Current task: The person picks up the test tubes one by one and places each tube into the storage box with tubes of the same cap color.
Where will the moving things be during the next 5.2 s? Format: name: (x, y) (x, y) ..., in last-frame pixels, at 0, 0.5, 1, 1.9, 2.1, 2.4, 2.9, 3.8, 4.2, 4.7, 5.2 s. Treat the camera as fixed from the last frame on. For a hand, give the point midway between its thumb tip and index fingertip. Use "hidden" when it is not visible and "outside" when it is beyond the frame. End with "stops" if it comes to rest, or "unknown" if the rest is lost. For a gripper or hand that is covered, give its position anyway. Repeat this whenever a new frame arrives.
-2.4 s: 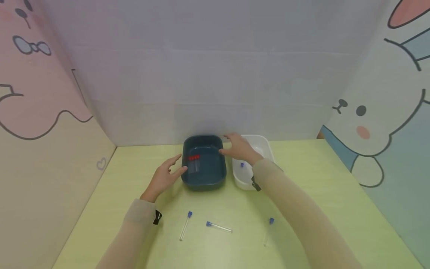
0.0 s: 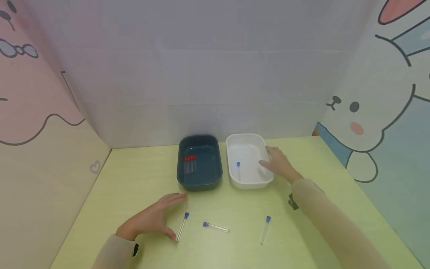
clear test tube with blue cap: (182, 227) (182, 227) (183, 226) (195, 215) (198, 213) (206, 208) (219, 191) (239, 165) (243, 166) (246, 165) (246, 169)
left hand: (181, 218) (184, 224) (185, 228) (196, 216) (200, 213) (208, 209) (220, 190) (240, 167) (244, 165) (247, 165) (246, 169)

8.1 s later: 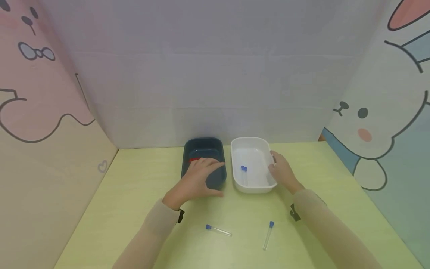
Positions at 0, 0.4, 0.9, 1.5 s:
left hand: (222, 179) (216, 190) (213, 204) (212, 224)

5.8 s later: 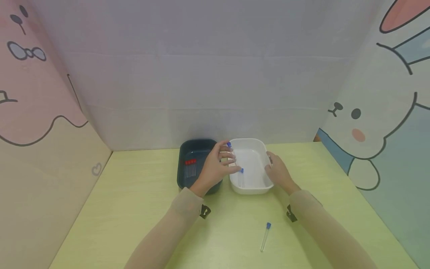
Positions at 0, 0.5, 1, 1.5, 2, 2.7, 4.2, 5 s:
clear test tube with blue cap: (234, 156) (240, 156) (244, 158) (248, 164) (249, 170) (247, 174) (245, 178) (245, 178)
left hand: (234, 154) (241, 155) (245, 158) (249, 165) (250, 170) (248, 174) (258, 174) (261, 198)

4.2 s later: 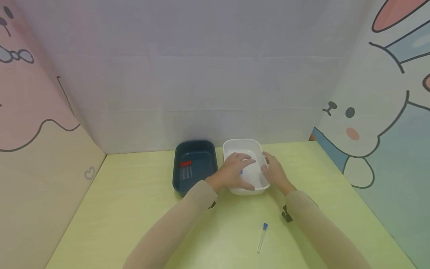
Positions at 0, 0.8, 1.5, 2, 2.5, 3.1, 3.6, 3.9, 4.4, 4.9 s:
clear test tube with blue cap: (262, 238) (262, 238) (262, 238) (262, 238) (262, 237) (263, 231) (265, 222) (265, 213) (262, 195) (258, 176)
left hand: (254, 174) (258, 199) (261, 226) (263, 233) (263, 237) (263, 233) (265, 222) (265, 212) (263, 193) (257, 175)

